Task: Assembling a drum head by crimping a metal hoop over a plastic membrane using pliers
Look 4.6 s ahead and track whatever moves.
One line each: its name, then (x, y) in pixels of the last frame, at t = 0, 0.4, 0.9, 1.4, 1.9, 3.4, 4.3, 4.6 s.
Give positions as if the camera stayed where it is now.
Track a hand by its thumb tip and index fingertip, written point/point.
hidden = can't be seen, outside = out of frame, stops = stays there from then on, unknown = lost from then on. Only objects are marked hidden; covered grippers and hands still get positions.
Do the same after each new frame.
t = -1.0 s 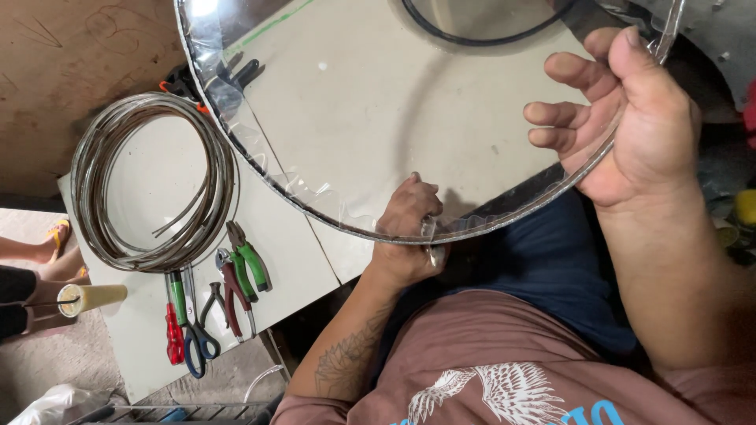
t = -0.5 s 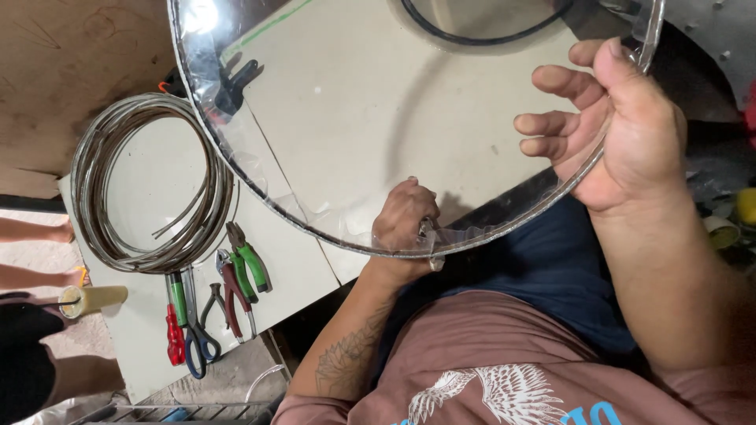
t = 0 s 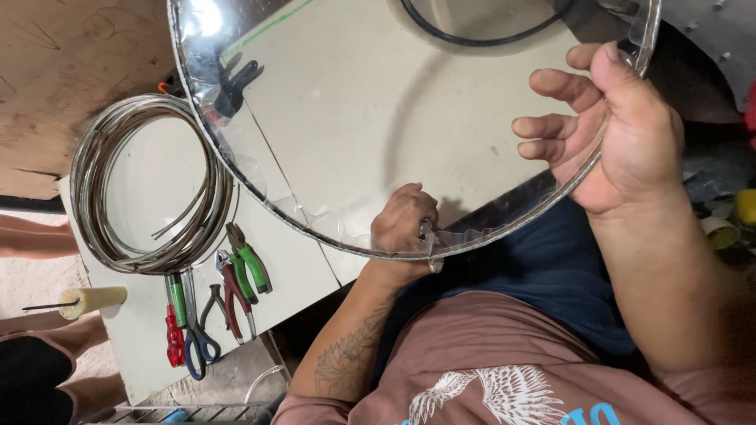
clear drum head with metal hoop: (413, 85) (420, 82) (503, 21) (513, 43) (543, 71) (424, 123) (395, 172) (395, 171)
silver locking pliers: (429, 240) (430, 237) (378, 217) (351, 204) (353, 218) stops
left hand: (450, 245)/(436, 224) (449, 226)/(439, 223) (386, 234)/(364, 210) (369, 209)/(337, 199) (369, 229)/(346, 218) (336, 238)/(350, 238) (356, 265)/(369, 260) (358, 263)/(357, 254)
right hand: (607, 50)/(572, 57) (602, 53)/(567, 59) (685, 58)/(615, 64) (730, 85)/(625, 88) (743, 124)/(661, 118) (609, 172)/(607, 128) outside outside

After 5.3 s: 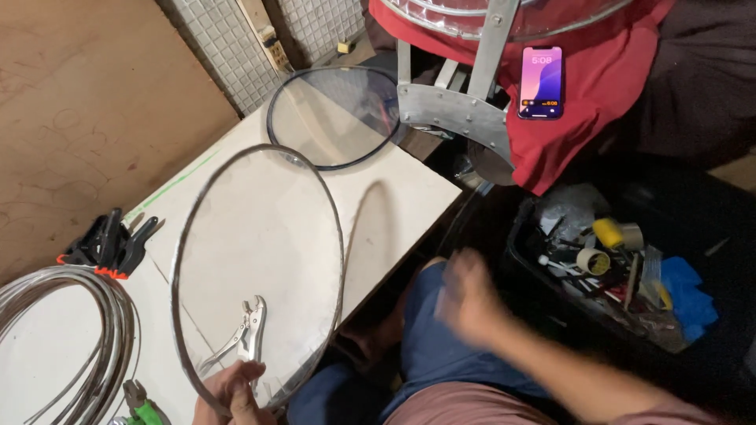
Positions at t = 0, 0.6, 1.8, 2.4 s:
clear drum head with metal hoop: (257, 281) (248, 281) (252, 280) (373, 306)
left hand: (237, 374)/(242, 366) (236, 375)/(235, 365) (250, 386)/(245, 360) (400, 395)/(400, 376)
right hand: (448, 288)/(460, 257) (528, 149)/(545, 121) (428, 337)/(420, 311) (425, 296)/(422, 288)

